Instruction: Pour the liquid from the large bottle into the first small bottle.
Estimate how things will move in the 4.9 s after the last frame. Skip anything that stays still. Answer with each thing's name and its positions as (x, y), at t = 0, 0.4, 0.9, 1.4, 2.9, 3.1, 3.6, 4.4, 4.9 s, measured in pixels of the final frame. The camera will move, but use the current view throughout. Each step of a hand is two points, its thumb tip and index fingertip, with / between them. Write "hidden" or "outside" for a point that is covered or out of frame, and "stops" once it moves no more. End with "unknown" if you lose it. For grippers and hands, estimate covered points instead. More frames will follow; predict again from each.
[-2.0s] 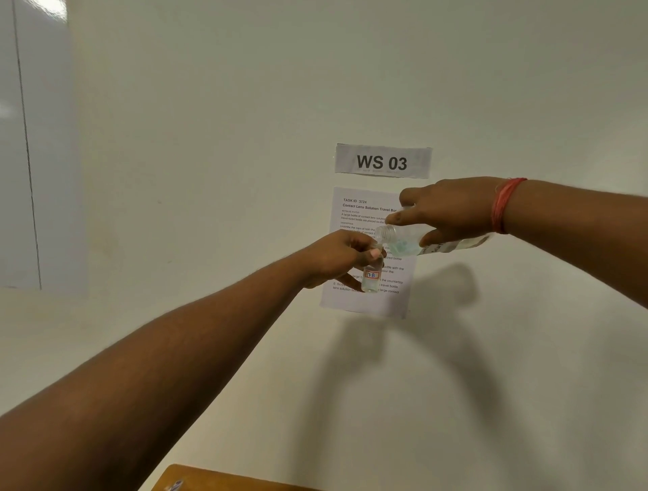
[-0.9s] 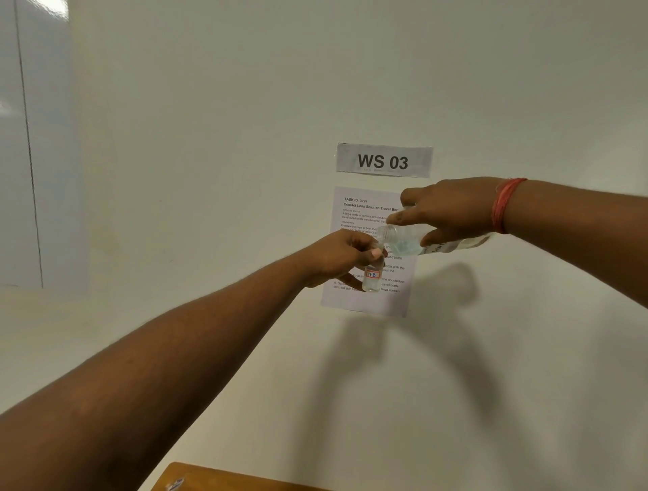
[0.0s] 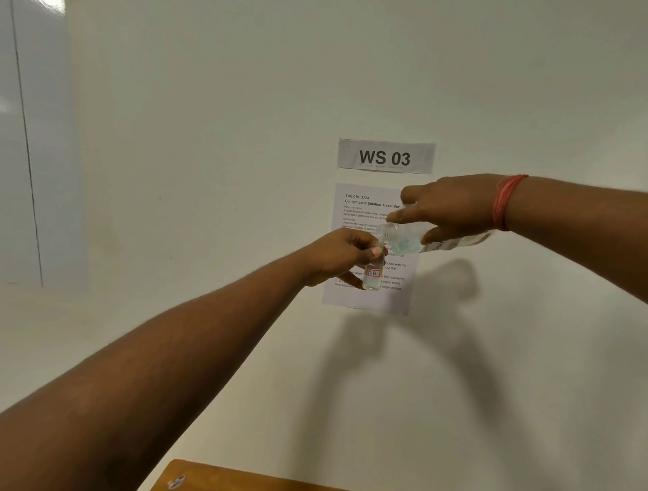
large clear solution bottle: (433, 235) (434, 234) (435, 244) (428, 294) outside outside outside stops
small clear bottle: (374, 271) (374, 272) (373, 277) (373, 303) outside outside outside outside outside
left hand: (377, 251)/(381, 257) (376, 250)/(381, 259) (376, 256)/(380, 262) (376, 285)/(380, 289) outside outside outside outside outside
right hand: (418, 237)/(382, 211) (418, 237)/(381, 211) (418, 246)/(383, 219) (418, 290)/(393, 252) outside outside outside outside outside

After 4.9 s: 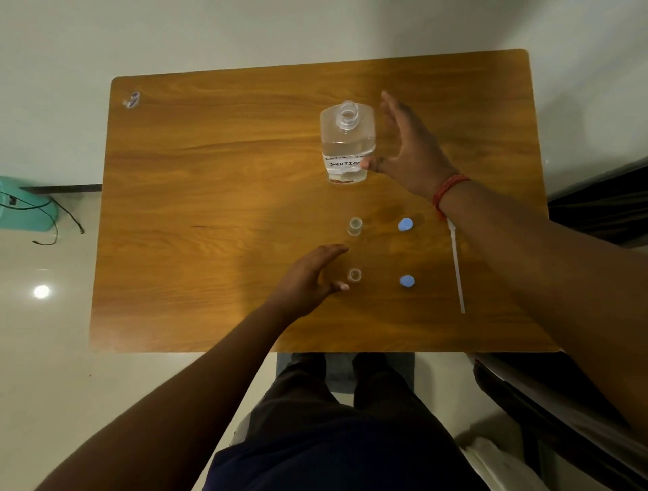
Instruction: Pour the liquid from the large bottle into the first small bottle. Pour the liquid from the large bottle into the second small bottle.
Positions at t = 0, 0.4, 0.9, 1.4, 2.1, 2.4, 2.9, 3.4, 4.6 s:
large clear solution bottle: (347, 145) (347, 145) (347, 147) (359, 113) hidden hidden hidden hidden hidden
small clear bottle: (354, 275) (354, 275) (354, 276) (341, 232) hidden hidden hidden hidden hidden
left hand: (345, 286)/(344, 246) (356, 285)/(365, 259) (357, 283)/(364, 265) (344, 240)/(349, 226) unknown
right hand: (359, 163)/(387, 94) (350, 156)/(372, 88) (351, 155)/(359, 104) (362, 120)/(371, 57) unknown

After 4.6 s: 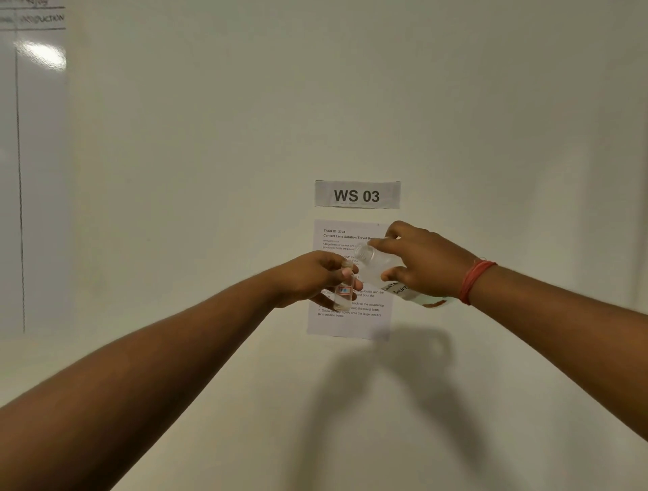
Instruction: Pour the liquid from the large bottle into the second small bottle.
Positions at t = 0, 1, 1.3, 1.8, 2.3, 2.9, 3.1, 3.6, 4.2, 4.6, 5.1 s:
large clear solution bottle: (400, 276) (387, 267) stops
right hand: (380, 272)/(368, 235) (392, 270)/(365, 244) (393, 266)/(363, 242) stops

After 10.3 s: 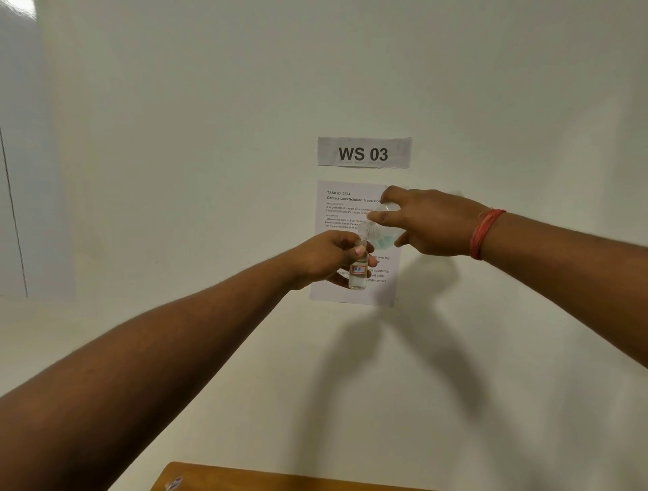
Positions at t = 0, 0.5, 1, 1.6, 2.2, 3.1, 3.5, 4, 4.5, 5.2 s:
large clear solution bottle: (393, 232) (391, 236) (392, 238) (396, 237) (400, 235) (401, 236) (402, 247) (406, 316) (370, 461) outside
small clear bottle: (358, 266) (357, 271) (358, 272) (361, 271) (364, 270) (365, 271) (365, 280) (362, 326) outside outside
left hand: (360, 248)/(369, 253) (361, 252)/(369, 256) (363, 253)/(370, 257) (366, 253)/(374, 257) (368, 251)/(375, 256) (370, 251)/(377, 256) (370, 260)/(377, 265) (364, 309)/(370, 312) (344, 484)/(351, 480) outside
right hand: (401, 233)/(368, 210) (403, 236)/(370, 216) (402, 240)/(370, 217) (405, 238)/(373, 216) (410, 236)/(377, 215) (411, 237)/(379, 215) (410, 251)/(381, 224) (399, 316)/(386, 280) (369, 452)/(369, 413) outside

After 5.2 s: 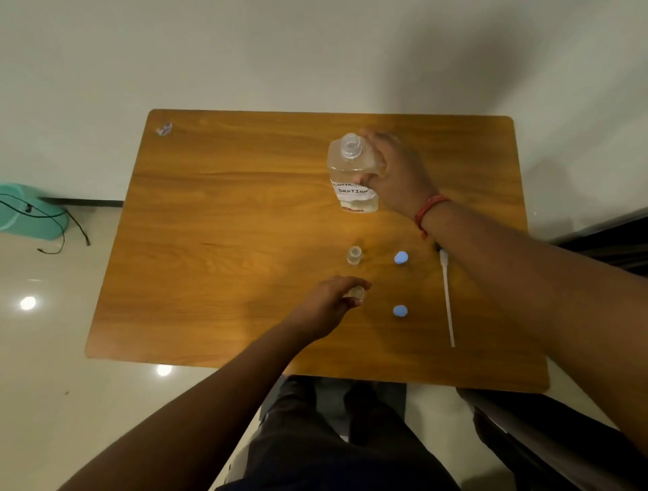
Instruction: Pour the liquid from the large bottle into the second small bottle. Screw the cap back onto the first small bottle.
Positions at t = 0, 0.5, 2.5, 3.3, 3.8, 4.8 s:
large clear solution bottle: (353, 175) (361, 181) (367, 187) (367, 187) (367, 187) hidden
small clear bottle: (354, 255) (354, 255) (355, 256) (363, 182) outside hidden
small clear bottle: (355, 295) (356, 308) (356, 309) (356, 309) hidden hidden
small blue cap: (401, 257) (401, 257) (396, 268) (415, 202) outside hidden
left hand: (357, 299)/(368, 283) (350, 313)/(365, 295) (357, 264)/(361, 241) (362, 189)/(362, 191) outside unknown
right hand: (355, 179)/(362, 134) (363, 187)/(369, 146) (397, 266)/(399, 265) (416, 206)/(412, 199) outside unknown

